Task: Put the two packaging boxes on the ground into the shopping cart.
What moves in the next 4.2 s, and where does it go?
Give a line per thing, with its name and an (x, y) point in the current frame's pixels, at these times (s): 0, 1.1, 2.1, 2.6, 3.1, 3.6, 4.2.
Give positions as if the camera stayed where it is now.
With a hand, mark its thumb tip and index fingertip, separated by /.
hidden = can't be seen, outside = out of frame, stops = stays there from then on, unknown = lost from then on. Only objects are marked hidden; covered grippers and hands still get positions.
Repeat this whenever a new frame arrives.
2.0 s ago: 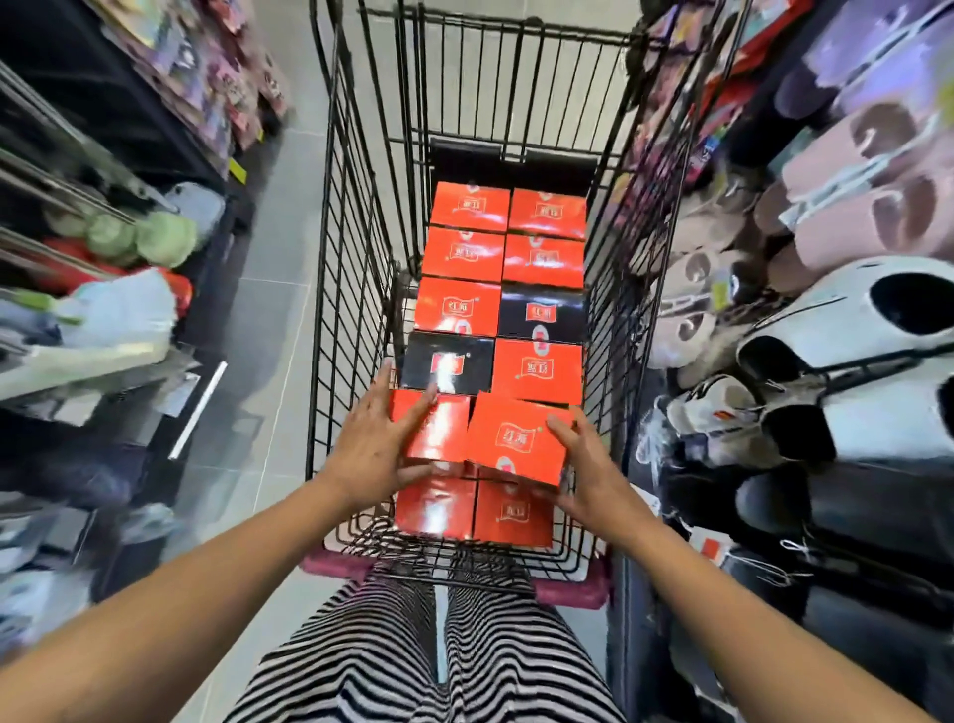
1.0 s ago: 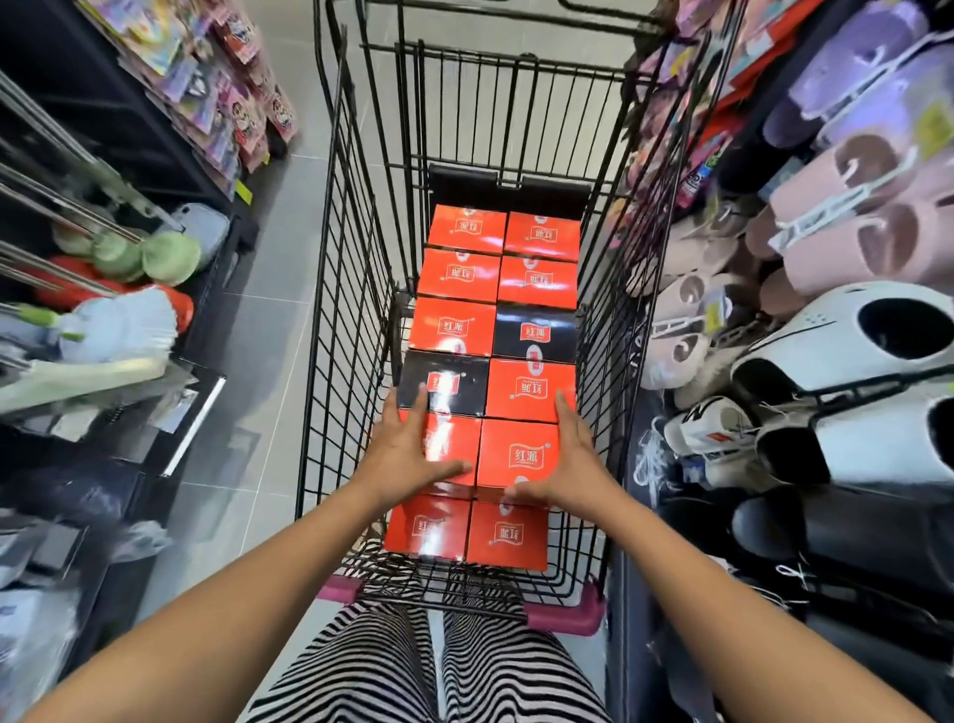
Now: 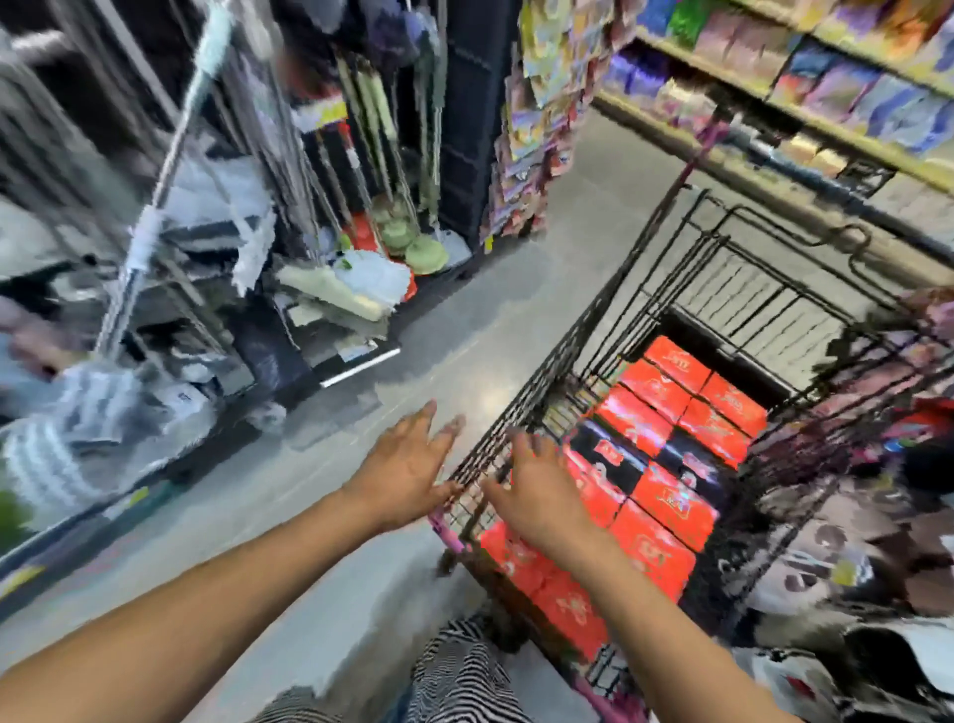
right hand: (481, 480)/(509, 432) outside outside outside outside outside outside

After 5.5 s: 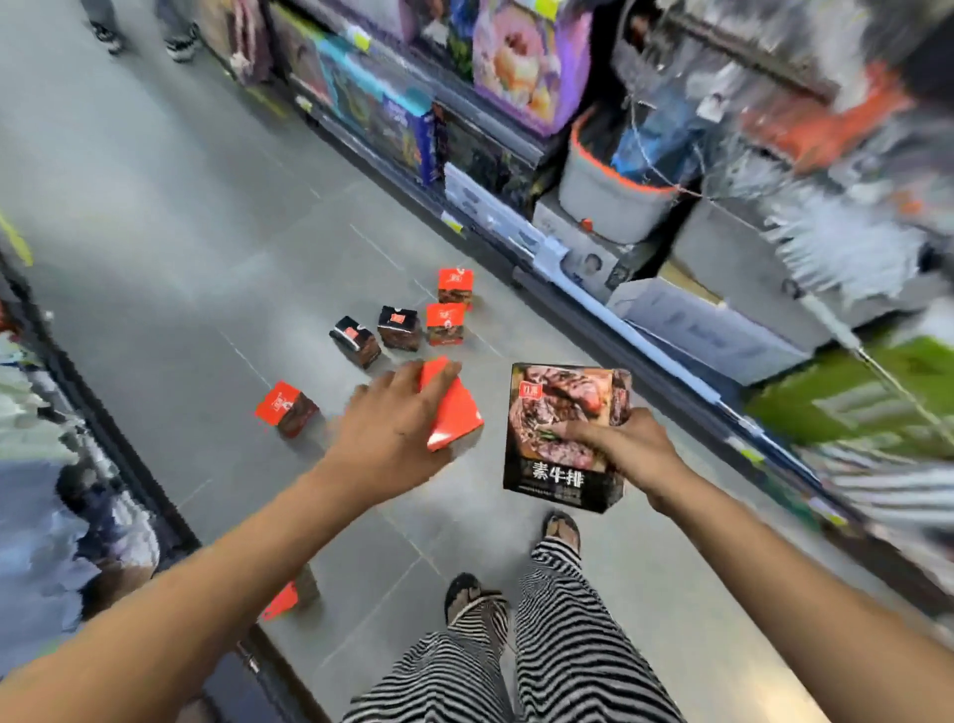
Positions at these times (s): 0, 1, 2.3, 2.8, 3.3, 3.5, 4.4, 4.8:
red packaging box: (443, 408) outside outside outside outside outside outside outside
black packaging box: (565, 435) outside hidden outside outside outside outside outside
left hand: (477, 448)/(451, 373) outside outside outside outside outside outside outside
right hand: (554, 424)/(587, 419) outside unknown

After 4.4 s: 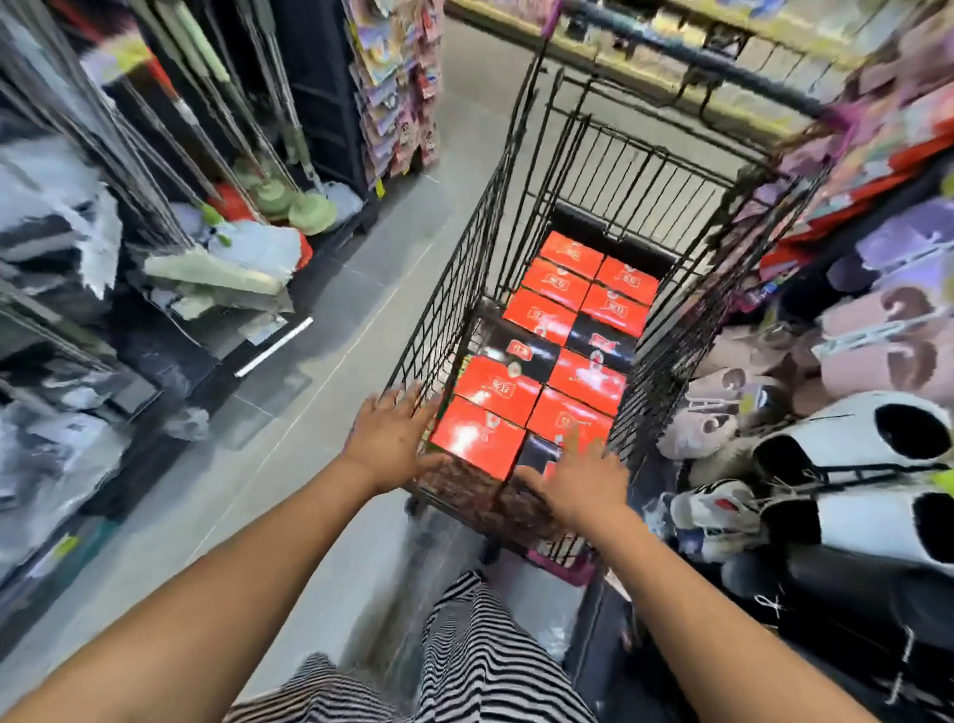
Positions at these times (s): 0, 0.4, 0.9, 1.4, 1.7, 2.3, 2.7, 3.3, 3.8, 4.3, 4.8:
left hand: (449, 452)/(438, 385) (7, 617)/outside outside outside outside outside outside outside outside unknown
right hand: (517, 463)/(577, 422) (103, 597)/(165, 500) outside outside outside outside outside outside outside outside unknown

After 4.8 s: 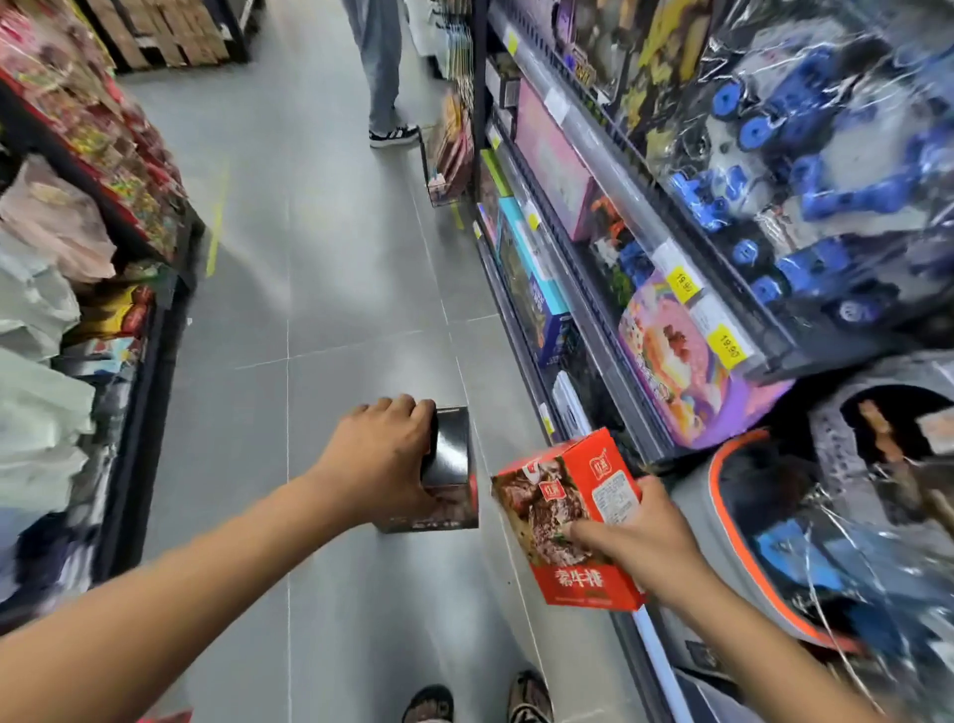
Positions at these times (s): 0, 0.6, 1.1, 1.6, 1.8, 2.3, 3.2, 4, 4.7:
black packaging box: (432, 471) outside hidden hidden hidden hidden hidden hidden hidden
red packaging box: (569, 522) outside hidden hidden hidden hidden hidden hidden hidden
left hand: (448, 502)/(410, 446) outside/(596, 695) unknown
right hand: (563, 537)/(608, 502) outside unknown

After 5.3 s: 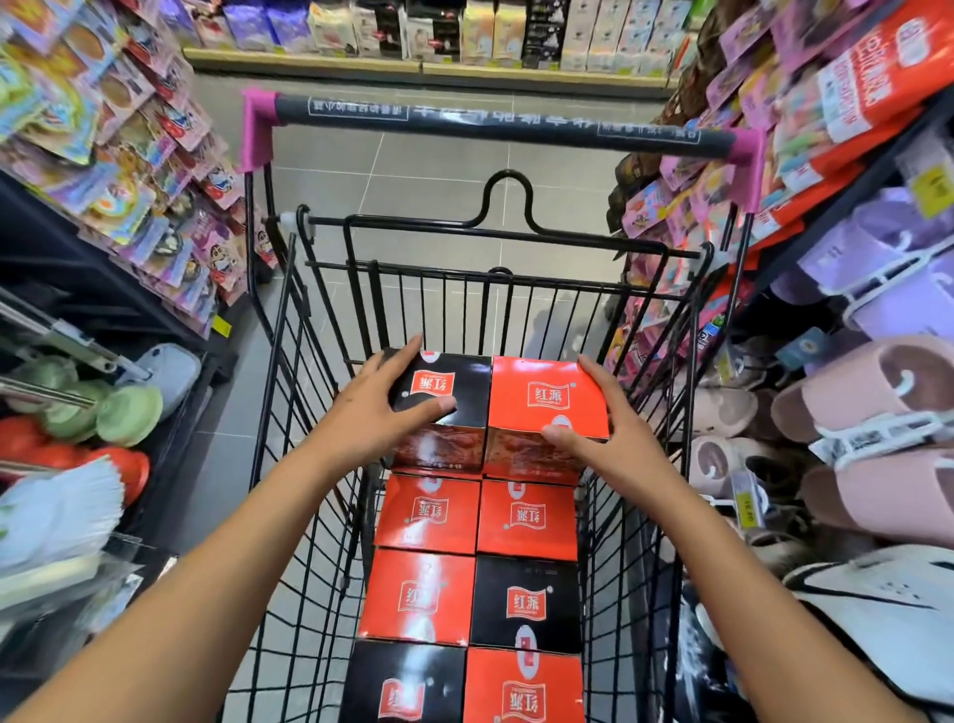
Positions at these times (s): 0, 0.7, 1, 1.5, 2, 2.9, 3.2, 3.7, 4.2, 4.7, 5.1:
left hand: (453, 397)/(419, 330) (415, 429)/(350, 349) (173, 685)/(102, 513) unknown
right hand: (544, 431)/(577, 354) (539, 437)/(600, 346) (251, 686)/(342, 509) unknown

